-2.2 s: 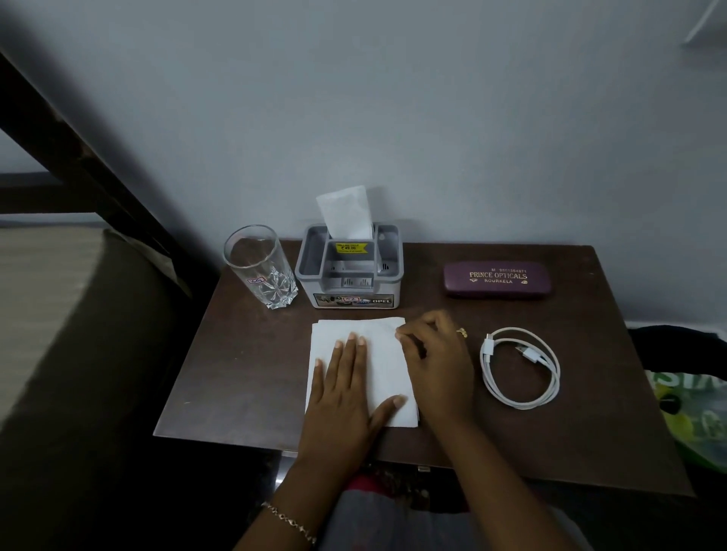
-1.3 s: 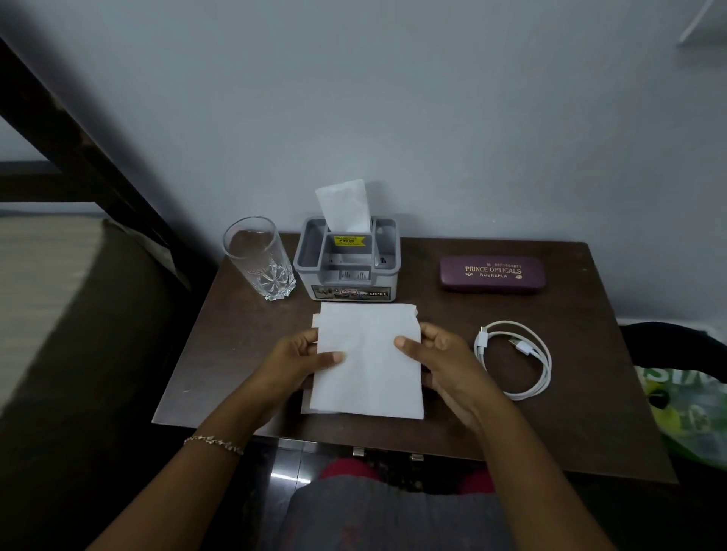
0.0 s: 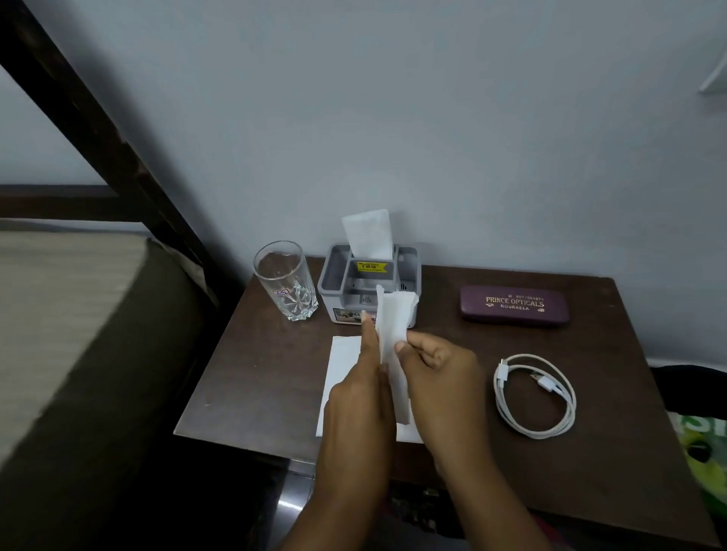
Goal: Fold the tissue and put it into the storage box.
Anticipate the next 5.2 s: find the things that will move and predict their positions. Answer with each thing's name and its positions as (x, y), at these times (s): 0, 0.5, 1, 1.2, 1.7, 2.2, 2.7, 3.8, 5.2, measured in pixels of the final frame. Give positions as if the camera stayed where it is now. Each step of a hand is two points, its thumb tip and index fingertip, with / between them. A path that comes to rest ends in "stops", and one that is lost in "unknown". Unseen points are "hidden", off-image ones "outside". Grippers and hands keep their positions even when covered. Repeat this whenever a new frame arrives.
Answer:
white paper tissue: (393, 347) (393, 308) (370, 242) (364, 250) (370, 258) stops
white paper tissue: (340, 373) (340, 373) (340, 373) (340, 373) (340, 373) (340, 373) (373, 388) (411, 418) (387, 388)
left hand: (383, 367)/(361, 302) (371, 301)/(334, 262) (349, 220)/(354, 217) (351, 223)/(354, 219) (360, 231)/(358, 225) (339, 273)/(335, 259) (364, 373)/(347, 371) (371, 411)/(370, 385) (384, 325)/(386, 330)
right hand: (400, 342)/(388, 342) (406, 291)/(394, 294) (369, 260)/(379, 255) (368, 264)/(378, 259) (370, 259)/(387, 263) (397, 248)/(414, 241) (404, 404)/(398, 383) (442, 402)/(430, 393) (380, 391)/(373, 379)

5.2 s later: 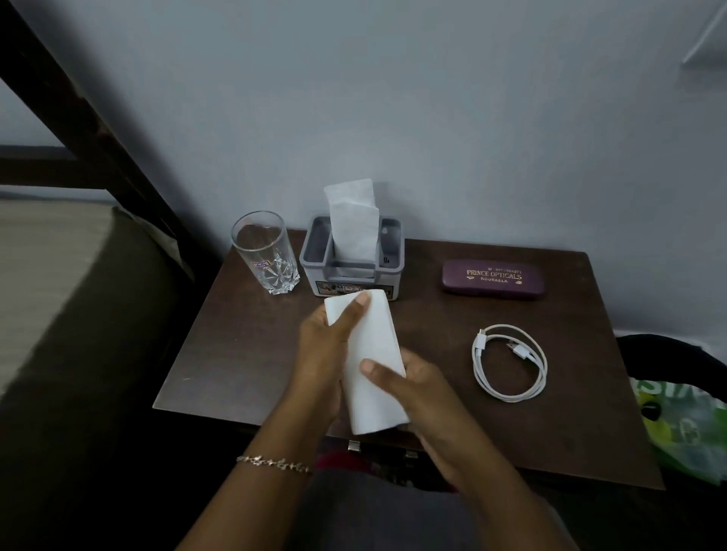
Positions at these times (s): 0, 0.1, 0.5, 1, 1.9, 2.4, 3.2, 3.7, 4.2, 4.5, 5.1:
white paper tissue: (370, 358) (366, 357) (358, 337) (351, 214) (352, 243) stops
left hand: (368, 296)/(370, 302) (365, 292)/(361, 299) (344, 283)/(353, 286) (325, 195)/(329, 191) (334, 223)/(335, 216) (331, 215)/(323, 203) (329, 218)/(333, 195) (354, 207)/(360, 195) (337, 207)/(344, 194) (306, 185)/(320, 171) (347, 202)/(343, 199)
right hand: (363, 360)/(356, 350) (357, 366)/(354, 354) (352, 355)/(349, 345) (351, 240)/(362, 230) (350, 252)/(357, 233) (357, 237)/(372, 227) (395, 210)/(395, 189) (376, 220)/(369, 208) (364, 209)/(363, 196) (358, 199)/(361, 185) (364, 182)/(357, 183)

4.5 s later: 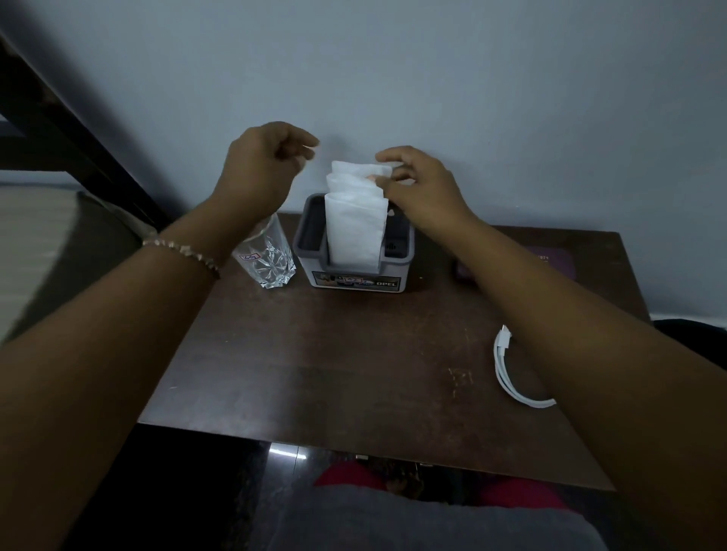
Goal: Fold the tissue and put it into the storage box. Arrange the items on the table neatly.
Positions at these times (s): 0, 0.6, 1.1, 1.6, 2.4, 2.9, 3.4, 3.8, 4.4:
white paper tissue: (356, 233) (355, 231) (356, 233) (371, 223) stops
grey plastic storage box: (354, 258) (354, 258) (354, 258) (354, 258) (369, 247) stops
coiled white cable: (517, 373) (517, 373) (517, 373) (517, 373) (517, 373) (517, 373) (517, 373) (538, 377) (512, 361)
left hand: (298, 160)/(314, 143) (347, 179)/(342, 177) (341, 167)/(350, 173) (324, 289)/(295, 258) (347, 273)/(319, 241) (456, 308)/(438, 268) (466, 302)/(446, 264) (500, 361)/(494, 325) (336, 329)/(330, 302)
right hand: (361, 175)/(363, 159) (367, 155)/(358, 157) (354, 228)/(370, 159) (411, 258)/(429, 232) (420, 239)/(425, 224) (564, 263)/(588, 245) (563, 277)/(580, 259) (545, 376)/(550, 356) (495, 356)/(501, 332)

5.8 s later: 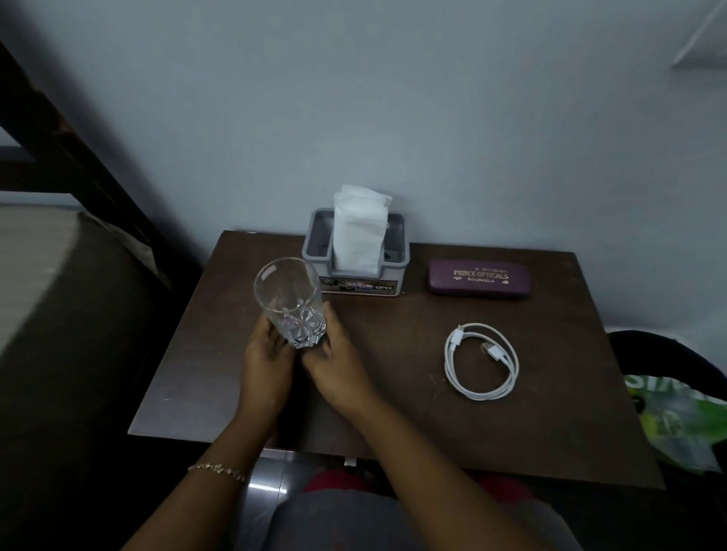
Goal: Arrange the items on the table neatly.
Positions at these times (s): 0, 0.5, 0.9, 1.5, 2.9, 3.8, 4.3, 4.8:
grey plastic storage box: (357, 262) (357, 262) (357, 262) (346, 271) stops
clear drinking glass: (292, 303) (339, 328) (343, 340) stops
left hand: (298, 342)/(296, 305) (335, 367)/(337, 327) (304, 369)/(302, 314) (332, 311)/(322, 273) (455, 350)/(445, 315) (432, 304)/(420, 279) (435, 303)/(422, 269) (442, 302)/(417, 260)
right hand: (305, 358)/(306, 302) (335, 385)/(361, 327) (378, 365)/(397, 315) (375, 328)/(386, 269) (525, 353)/(534, 341) (529, 303)/(547, 284) (508, 282)/(520, 267) (505, 287)/(526, 269)

